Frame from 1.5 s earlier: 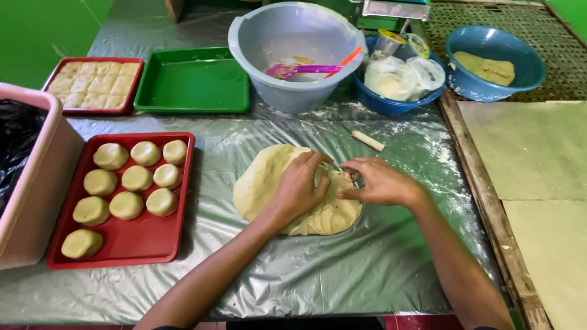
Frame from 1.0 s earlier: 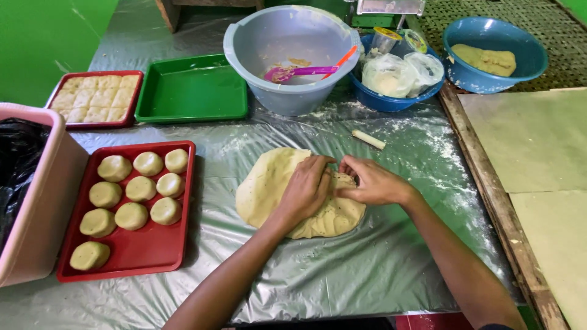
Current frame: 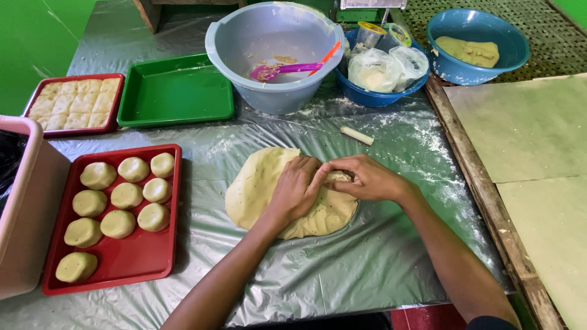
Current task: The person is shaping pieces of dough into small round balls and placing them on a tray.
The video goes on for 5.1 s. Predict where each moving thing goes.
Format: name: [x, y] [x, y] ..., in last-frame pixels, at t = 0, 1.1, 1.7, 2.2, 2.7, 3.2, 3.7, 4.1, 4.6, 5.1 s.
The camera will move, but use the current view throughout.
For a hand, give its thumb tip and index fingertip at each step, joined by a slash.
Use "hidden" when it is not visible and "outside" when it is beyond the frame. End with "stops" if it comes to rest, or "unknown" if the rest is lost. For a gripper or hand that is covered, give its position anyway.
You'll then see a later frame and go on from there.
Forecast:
small piece of pale yellow dough: [339, 178] [350, 178] [363, 174] [348, 149] [287, 160] [281, 167] [293, 169] [294, 164] stops
left hand: [328, 165]/[320, 177] [346, 195]/[328, 178] [339, 199]/[330, 183] [309, 157]/[306, 136] [308, 156]/[307, 143] [277, 142]/[283, 174] [298, 148]/[304, 172] [300, 162]/[307, 150] [304, 161]/[311, 153] [321, 164]/[321, 146]
right hand: [335, 187]/[327, 180] [346, 197]/[344, 186] [358, 187]/[351, 183] [363, 153]/[347, 134] [303, 173]/[299, 141] [331, 182]/[332, 165] [322, 189]/[324, 173] [325, 186]/[326, 172] [338, 182]/[331, 168] [308, 174]/[315, 163]

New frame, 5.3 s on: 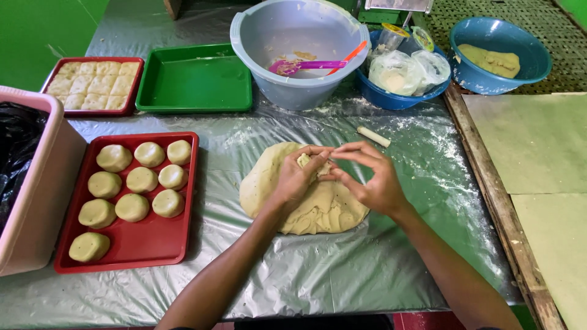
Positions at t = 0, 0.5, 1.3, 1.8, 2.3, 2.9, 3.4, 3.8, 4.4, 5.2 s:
small piece of pale yellow dough: [310, 163] [307, 164] [316, 168] [314, 172] [312, 165] [308, 167] [339, 160] [338, 165] [311, 166] [308, 174]
left hand: [331, 152]/[335, 147] [312, 142]/[308, 175] [330, 152]/[332, 172] [325, 160]/[321, 176] [330, 151]/[336, 154] [318, 145]/[317, 170] [279, 138]/[336, 149] [296, 138]/[323, 138] [330, 160]/[331, 138] [286, 140]/[315, 150]
right hand: [333, 173]/[331, 158] [355, 161]/[351, 152] [356, 193]/[352, 186] [360, 169]/[356, 153] [325, 167]/[324, 166] [340, 162]/[336, 150] [328, 147]/[322, 145] [331, 143]/[324, 170] [321, 159]/[314, 133] [301, 181]/[298, 157]

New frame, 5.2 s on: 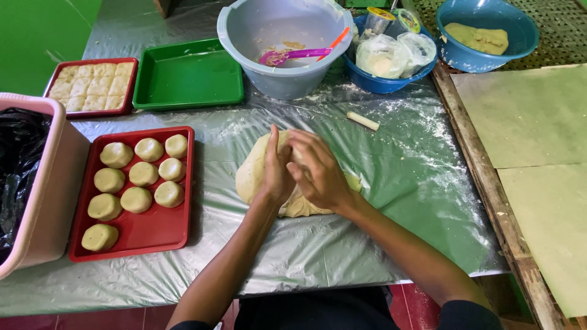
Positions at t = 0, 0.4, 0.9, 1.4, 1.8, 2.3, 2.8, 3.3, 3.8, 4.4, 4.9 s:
small piece of pale yellow dough: [295, 158] [332, 152] [316, 160] [290, 165] [316, 160] [300, 172] [310, 166] [309, 165] [310, 159] [321, 155] [301, 152]
left hand: [271, 126]/[304, 135] [279, 130]/[324, 141] [329, 146]/[340, 148] [279, 127]/[292, 157] [255, 125]/[295, 128] [265, 130]/[290, 102] [290, 136]/[286, 96] [293, 118]/[283, 74] [294, 116]/[277, 80] [326, 140]/[309, 114] [284, 124]/[296, 117]
right hand: [287, 164]/[285, 141] [302, 131]/[303, 162] [317, 153]/[311, 123] [303, 162]/[302, 138] [301, 151]/[297, 150] [308, 146]/[295, 105] [324, 143]/[305, 110] [321, 142]/[307, 115] [322, 134]/[291, 120] [351, 120]/[327, 77] [302, 184]/[300, 131]

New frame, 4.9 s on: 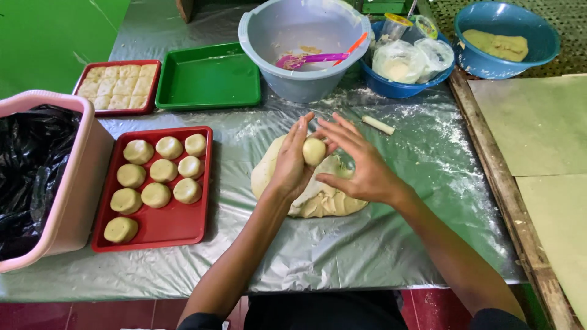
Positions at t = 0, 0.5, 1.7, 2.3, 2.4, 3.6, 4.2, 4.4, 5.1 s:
left hand: [299, 123]/[310, 117] [318, 137]/[321, 132] [322, 153]/[325, 142] [319, 152]/[324, 143] [318, 149]/[325, 142] [321, 138]/[310, 161] [320, 150]/[320, 138] [319, 156]/[325, 141] [315, 152]/[328, 143]
right hand: [315, 182]/[315, 130] [317, 154]/[320, 126] [350, 173]/[349, 172] [359, 165]/[355, 157] [357, 151]/[352, 141] [350, 136]/[346, 122] [340, 143]/[336, 135] [339, 144]/[335, 136] [337, 147]/[333, 139]

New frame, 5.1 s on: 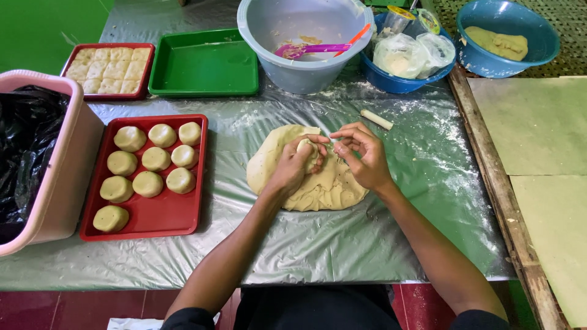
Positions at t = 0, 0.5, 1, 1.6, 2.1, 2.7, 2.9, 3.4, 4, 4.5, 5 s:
small piece of pale yellow dough: [307, 151] [304, 160] [309, 149] [306, 149] [321, 152] [325, 152] [322, 149] [310, 158] [330, 163] [329, 159] [326, 153]
left hand: [314, 148]/[327, 140] [313, 139]/[305, 162] [318, 137]/[323, 131] [324, 140]/[319, 157] [267, 125]/[321, 138] [338, 132]/[347, 130] [315, 118]/[332, 142] [284, 134]/[319, 144] [311, 118]/[338, 108] [331, 128]/[328, 97] [301, 122]/[336, 112]
right hand: [336, 143]/[332, 135] [336, 145]/[332, 136] [333, 144]/[333, 131] [334, 144]/[332, 132] [306, 136]/[303, 135] [331, 133]/[320, 114] [337, 126]/[337, 109] [312, 151]/[306, 142] [334, 133]/[328, 88] [328, 139]/[326, 80] [321, 123]/[323, 72]

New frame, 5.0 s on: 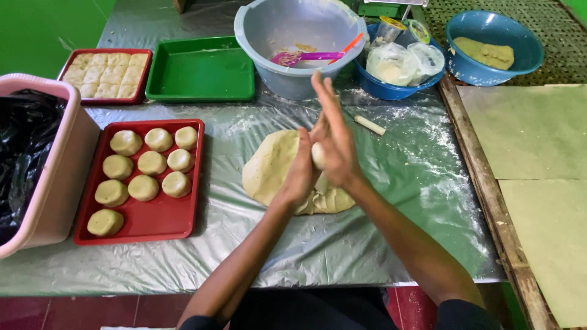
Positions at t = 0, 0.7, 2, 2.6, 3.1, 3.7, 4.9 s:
small piece of pale yellow dough: [319, 155] [304, 153] [314, 153] [321, 151] [310, 148] [322, 156] [322, 171]
left hand: [295, 126]/[329, 116] [293, 94]/[291, 82] [307, 124]/[308, 98] [331, 137]/[325, 117] [321, 134]/[310, 121] [329, 158]/[326, 153] [329, 177]/[323, 170]
right hand: [314, 125]/[316, 77] [308, 160]/[305, 102] [321, 145]/[317, 93] [333, 130]/[341, 80] [306, 162]/[310, 135] [305, 161]/[308, 138] [302, 185]/[303, 146]

